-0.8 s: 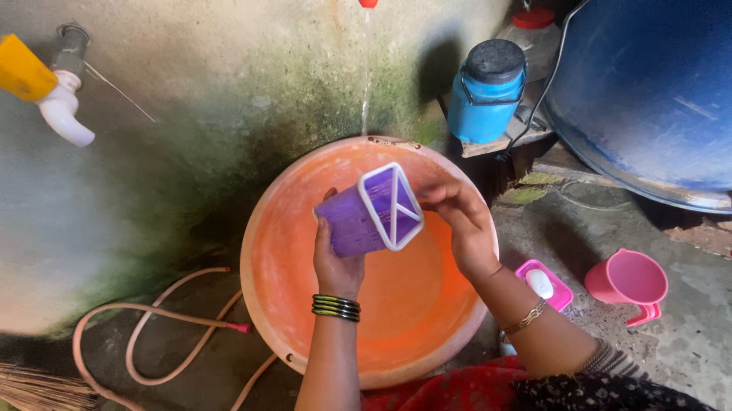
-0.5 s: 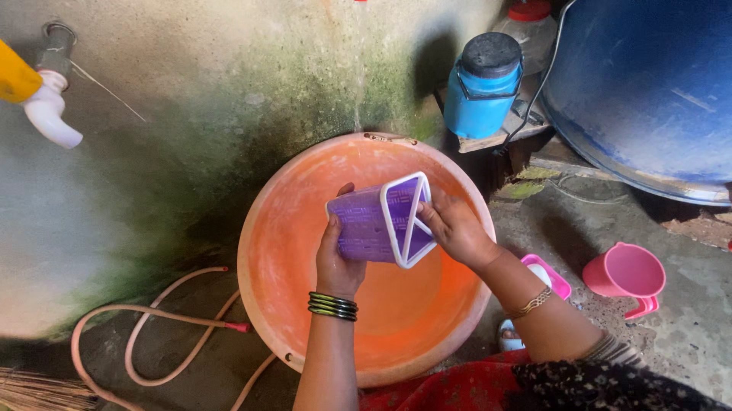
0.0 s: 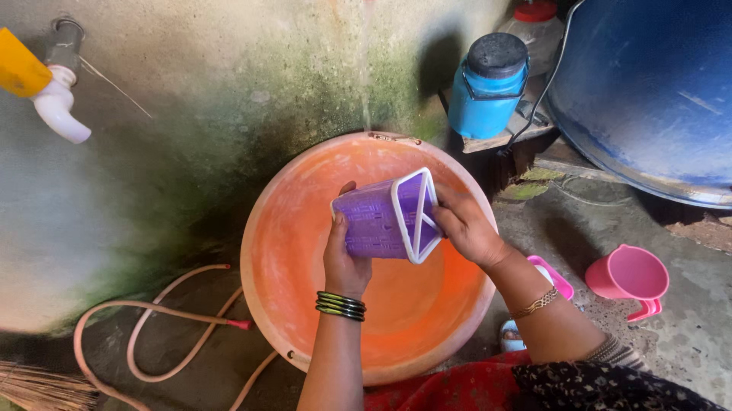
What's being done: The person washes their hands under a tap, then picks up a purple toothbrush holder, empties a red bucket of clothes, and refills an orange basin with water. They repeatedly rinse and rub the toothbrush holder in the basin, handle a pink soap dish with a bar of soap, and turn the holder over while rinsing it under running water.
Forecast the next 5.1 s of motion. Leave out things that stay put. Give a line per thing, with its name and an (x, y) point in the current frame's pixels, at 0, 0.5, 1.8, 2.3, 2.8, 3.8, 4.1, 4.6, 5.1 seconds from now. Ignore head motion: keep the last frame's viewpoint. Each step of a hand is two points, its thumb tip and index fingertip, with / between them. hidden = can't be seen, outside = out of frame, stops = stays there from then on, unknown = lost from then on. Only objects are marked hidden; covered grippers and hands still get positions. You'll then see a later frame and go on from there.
purple toothbrush holder with white rim: (387, 218) (395, 226) (395, 218) (391, 212) (384, 208) (418, 212) (399, 212) (393, 204) (382, 194)
left hand: (337, 214)/(353, 186) (354, 217)/(359, 187) (367, 214)/(359, 192) (365, 213)/(344, 188) (363, 209)/(349, 191) (407, 228)/(375, 189) (377, 211)/(362, 203) (368, 208)/(352, 207) (356, 213)/(359, 216)
right hand: (436, 210)/(421, 200) (440, 193)/(442, 216) (429, 186)/(427, 195) (424, 194)/(430, 200) (412, 213)/(421, 166) (431, 205)/(427, 168) (407, 200)/(418, 169) (389, 234)/(381, 190) (395, 217)/(423, 163)

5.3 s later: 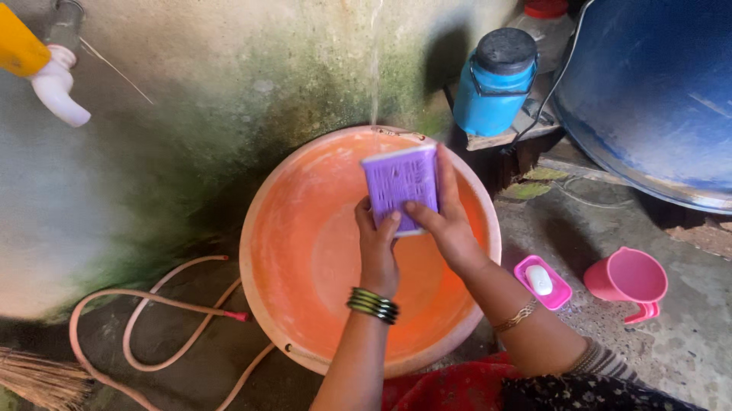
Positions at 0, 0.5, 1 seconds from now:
purple toothbrush holder with white rim: (401, 188) (403, 201) (369, 204)
left hand: (388, 213)/(378, 197) (344, 205)/(383, 181) (357, 206)/(359, 185)
right hand: (410, 209)/(441, 151) (413, 223)/(431, 155) (393, 232)/(411, 178)

